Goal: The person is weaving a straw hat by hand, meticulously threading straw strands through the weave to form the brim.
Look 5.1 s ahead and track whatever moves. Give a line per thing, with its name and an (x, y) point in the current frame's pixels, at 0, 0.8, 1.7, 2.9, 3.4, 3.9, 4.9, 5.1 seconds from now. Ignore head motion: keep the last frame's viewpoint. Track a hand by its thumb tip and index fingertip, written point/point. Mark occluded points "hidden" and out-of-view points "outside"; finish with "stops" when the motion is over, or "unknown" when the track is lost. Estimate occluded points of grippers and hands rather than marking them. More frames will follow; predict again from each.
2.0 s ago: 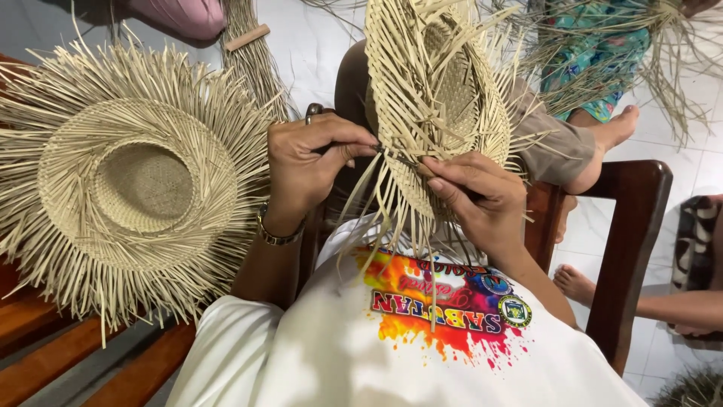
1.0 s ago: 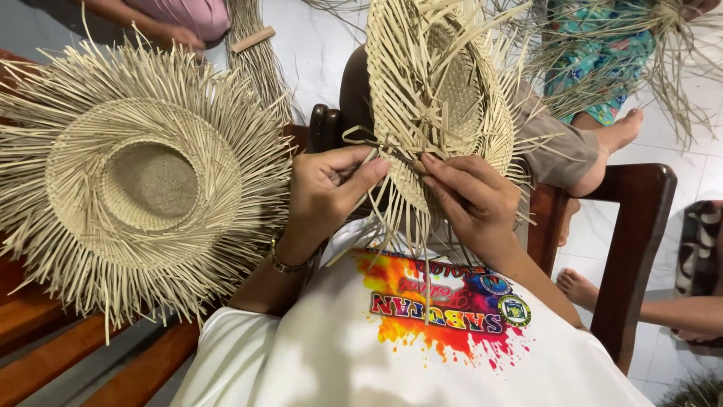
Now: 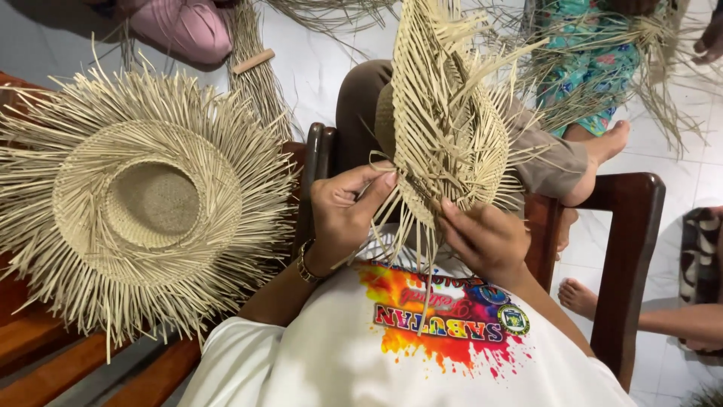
partly woven straw hat: (447, 115) (454, 123) (439, 121) (431, 112) stops
thin metal weaving tool: (427, 192) (434, 197) (450, 213) hidden (417, 181) stops
left hand: (390, 175)/(394, 165) (397, 181)/(400, 164) (381, 165)/(380, 154) (376, 172)/(378, 163) (376, 181)/(379, 165) (378, 176)/(382, 168) (377, 170)/(381, 158) (380, 173)/(384, 162)
right hand: (449, 219)/(446, 206) (453, 219)/(452, 211) (466, 234)/(464, 222) (457, 193)/(456, 169) (453, 204)/(432, 190) (428, 201)/(425, 188) (436, 202)/(433, 188) (436, 203)/(433, 190)

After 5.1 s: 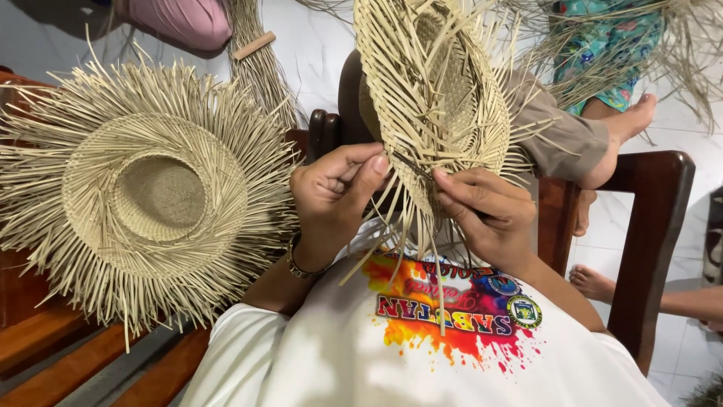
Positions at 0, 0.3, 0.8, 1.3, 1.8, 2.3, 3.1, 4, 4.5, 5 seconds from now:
partly woven straw hat: (432, 93) (434, 93) (421, 90) (449, 110) (490, 118) (514, 98) (509, 97) (517, 98) (518, 100) (512, 102)
thin metal weaving tool: (418, 168) (418, 169) hidden hidden hidden hidden hidden (455, 165) (455, 166) (448, 166)
left hand: (378, 161)/(382, 149) (381, 162)/(385, 149) (350, 141)/(352, 128) (367, 129)/(370, 118) (401, 114)/(408, 110) (416, 135)/(417, 136) (416, 140)/(422, 131) (418, 154)/(431, 134) (420, 155)/(431, 134) (422, 147)/(434, 130)
right hand: (439, 191)/(436, 178) (437, 191)/(436, 178) (488, 160)/(479, 157) (472, 182)/(486, 184) (445, 228)/(489, 214) (485, 197)/(500, 202) (475, 203)/(466, 166) (475, 204)/(459, 169) (476, 204)/(457, 173) (470, 201)/(454, 175)

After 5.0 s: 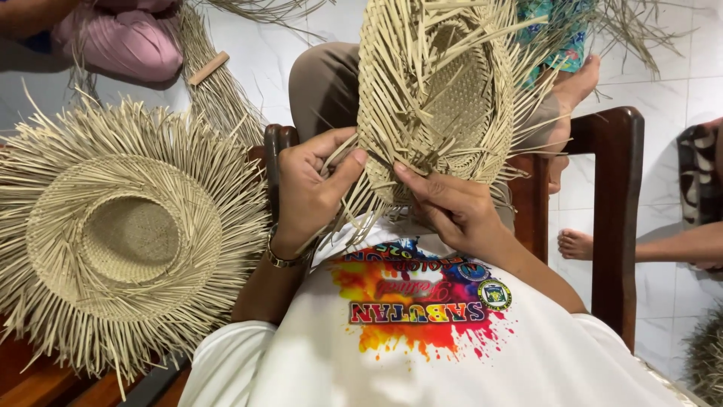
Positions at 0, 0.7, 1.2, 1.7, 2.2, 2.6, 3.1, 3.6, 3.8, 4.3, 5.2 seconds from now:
partly woven straw hat: (436, 90) (431, 91) (427, 92) (425, 91) (421, 89) (416, 91) (411, 87) (407, 93) (407, 89) (401, 87) (396, 91)
thin metal weaving tool: (390, 163) (388, 163) (384, 159) (382, 158) (379, 156) (378, 164) (378, 158) (375, 161) (375, 158) (367, 155) (362, 153)
left hand: (360, 150)/(369, 130) (357, 152)/(370, 134) (357, 151)/(370, 139) (361, 149)/(374, 136) (357, 148)/(369, 139) (352, 151)/(364, 157) (355, 152)/(367, 158) (345, 155)/(358, 169) (351, 155)/(361, 167) (342, 160)/(347, 151) (299, 183)/(321, 189)
right hand: (418, 193)/(396, 172) (415, 192)/(391, 169) (417, 190)/(395, 173) (418, 186)/(390, 170) (408, 183)/(385, 164) (415, 188)/(387, 172) (431, 168)/(386, 160) (430, 168)/(388, 168) (426, 173)/(385, 166) (417, 174)/(372, 163) (399, 171)/(364, 159)

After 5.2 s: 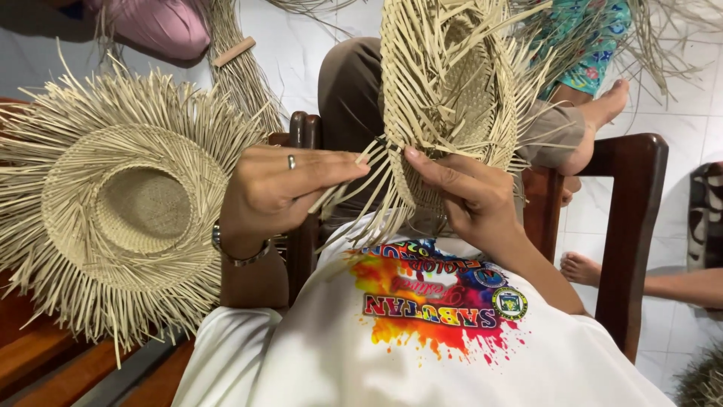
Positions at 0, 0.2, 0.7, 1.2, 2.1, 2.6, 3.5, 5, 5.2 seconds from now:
thin metal weaving tool: (401, 148) (397, 150) (399, 147) (400, 146) (398, 145) (394, 150) (410, 162) (446, 161) (447, 159)
left hand: (342, 170)/(364, 178) (354, 182)/(361, 182) (373, 145)/(371, 142) (373, 134)/(372, 136) (324, 128)/(335, 149) (376, 149)/(379, 144) (384, 150)/(390, 142) (367, 133)/(370, 128) (366, 135)/(372, 129)
right hand: (434, 171)/(404, 155) (425, 175)/(397, 159) (430, 174)/(403, 152) (432, 174)/(406, 155) (417, 174)/(400, 151) (417, 179)/(399, 161) (443, 201)/(429, 174) (461, 204)/(460, 177) (459, 201)/(452, 155)

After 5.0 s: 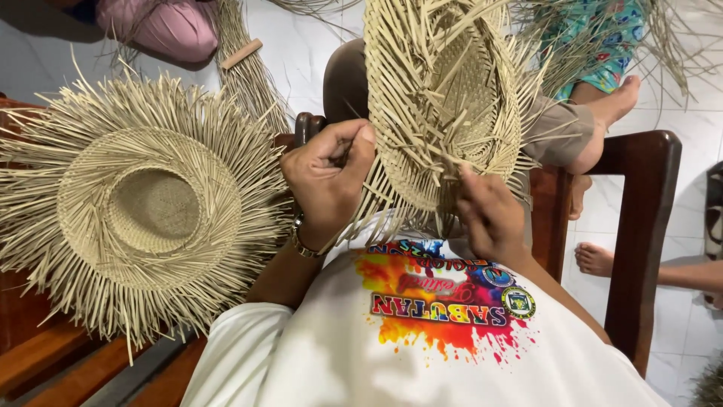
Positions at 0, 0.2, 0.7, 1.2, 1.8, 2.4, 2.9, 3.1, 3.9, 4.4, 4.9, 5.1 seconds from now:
thin metal weaving tool: (450, 158) (450, 156) (450, 167) (407, 161) (401, 156) (427, 165) (414, 167) (412, 165) (417, 162) stops
left hand: (369, 130)/(372, 125) (369, 133)/(375, 127) (378, 145)/(376, 142) (360, 150)/(376, 143) (369, 149)/(384, 144) (364, 145)/(375, 146) (370, 163)/(376, 142) (374, 159)/(375, 144) (379, 151)/(385, 146) stops
right hand: (465, 202)/(464, 174) (462, 198)/(455, 153) (455, 194)/(467, 163) (440, 184)/(411, 170) (436, 180)/(409, 166) (462, 182)/(435, 173) (454, 187)/(421, 176) (455, 185)/(425, 172) (455, 182)/(429, 170) (465, 189)/(433, 177) (457, 186)/(429, 175) (455, 185)/(431, 177)

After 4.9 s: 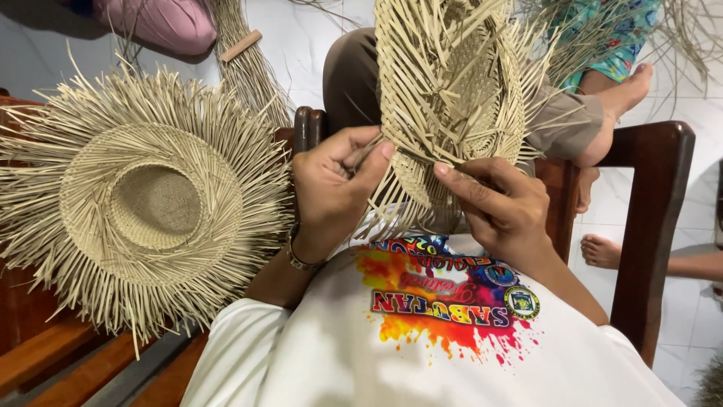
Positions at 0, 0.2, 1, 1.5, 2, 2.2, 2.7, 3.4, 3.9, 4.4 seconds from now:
thin metal weaving tool: (421, 159) (421, 162) (421, 163) (423, 164) (421, 163) (419, 162) (416, 161) (409, 155) stops
right hand: (461, 181)/(431, 170) (459, 181)/(433, 173) (462, 180)/(434, 172) (463, 183)/(434, 175) (463, 183)/(433, 172) (460, 181)/(430, 170) (454, 181)/(430, 170) (449, 173)/(415, 167) (441, 174)/(410, 163) (433, 177)/(422, 157)

